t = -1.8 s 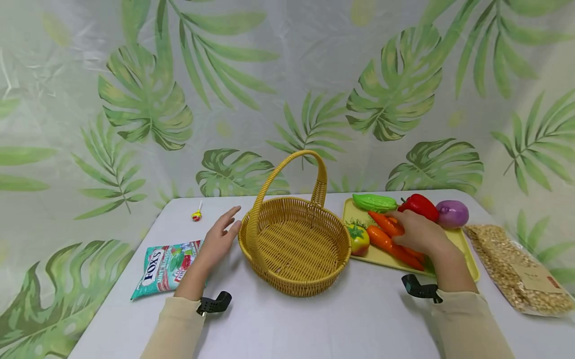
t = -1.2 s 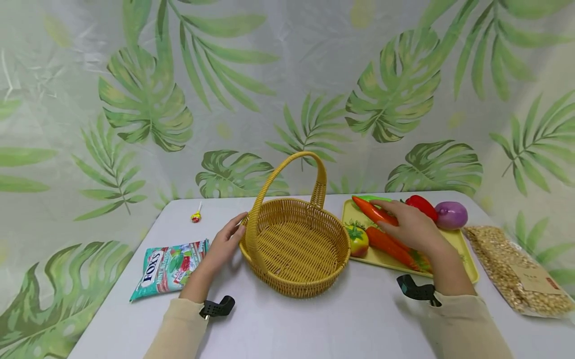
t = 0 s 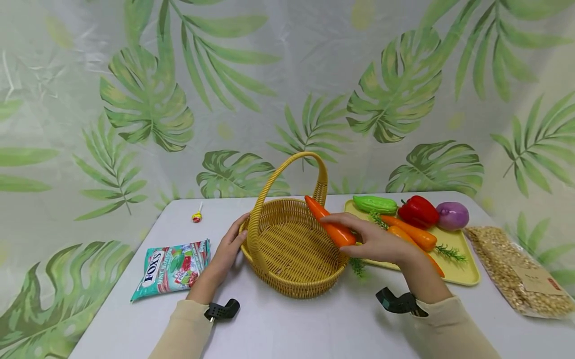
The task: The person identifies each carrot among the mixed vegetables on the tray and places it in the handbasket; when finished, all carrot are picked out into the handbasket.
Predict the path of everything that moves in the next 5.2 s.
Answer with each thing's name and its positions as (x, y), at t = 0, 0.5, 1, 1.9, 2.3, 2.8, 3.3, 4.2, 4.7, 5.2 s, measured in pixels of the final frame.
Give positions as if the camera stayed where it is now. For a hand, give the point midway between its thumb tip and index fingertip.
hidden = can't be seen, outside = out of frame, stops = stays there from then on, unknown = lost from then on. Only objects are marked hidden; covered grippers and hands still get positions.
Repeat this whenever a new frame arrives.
dark orange carrot: (331, 223) (310, 238) (300, 254) (292, 270) (287, 267) (280, 264) stops
right hand: (334, 235) (319, 246) (308, 256) (304, 266) (302, 270) (318, 237) (360, 217) (375, 238) (379, 239) (380, 231)

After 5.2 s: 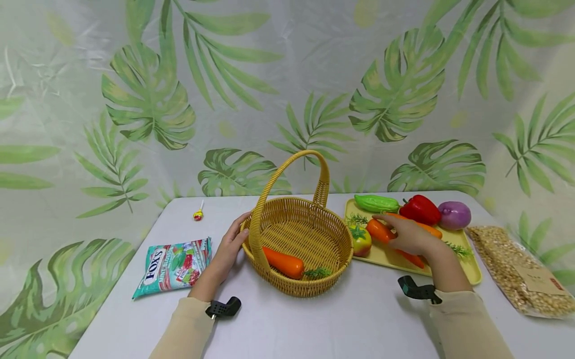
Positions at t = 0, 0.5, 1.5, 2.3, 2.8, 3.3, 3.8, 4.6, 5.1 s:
dark orange carrot: (393, 242) (383, 228) (342, 234) (324, 241) (319, 243) (306, 251) stops
right hand: (382, 230) (375, 218) (343, 229) (333, 239) (328, 244) (324, 249) (329, 243) (352, 224) (371, 219)

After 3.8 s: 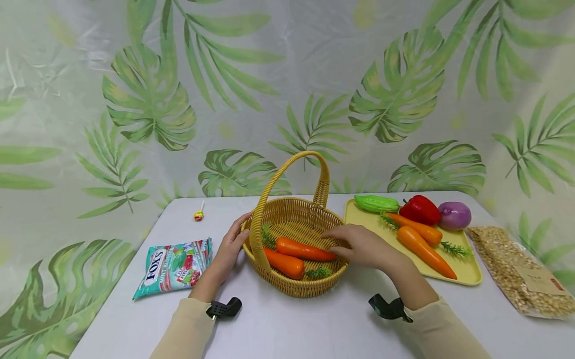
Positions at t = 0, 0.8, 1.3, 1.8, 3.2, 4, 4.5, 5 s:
light orange carrot: (424, 249) (424, 249) (424, 249) (424, 249) (426, 252) (422, 253) (422, 253) (415, 241)
right hand: (330, 243) (353, 225) (372, 219) (385, 224) (407, 232) (408, 240) (410, 241) (405, 232)

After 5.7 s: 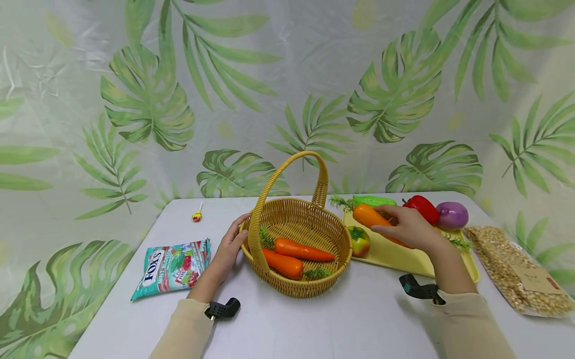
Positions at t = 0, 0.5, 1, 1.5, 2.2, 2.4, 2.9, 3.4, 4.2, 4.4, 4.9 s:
light orange carrot: (379, 223) (360, 223) (347, 225) (337, 231) (320, 236) (317, 236) (306, 242) stops
right hand: (374, 219) (362, 222) (352, 225) (347, 226) (338, 235) (336, 235) (335, 236) (344, 227) (361, 221) (362, 221) (367, 222)

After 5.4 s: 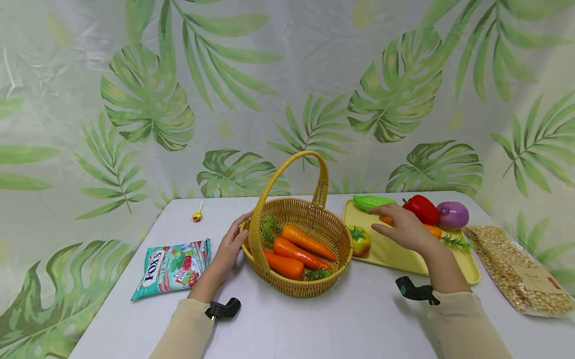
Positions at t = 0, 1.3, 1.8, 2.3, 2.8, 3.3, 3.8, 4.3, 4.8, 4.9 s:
light orange carrot: (426, 230) (426, 230) (426, 230) (426, 230) (409, 226) (407, 226) (411, 226) (405, 234) (387, 214) (380, 212)
right hand: (372, 219) (382, 224) (383, 228) (384, 228) (389, 227) (393, 223) (406, 226) (401, 233) (389, 217) (384, 215)

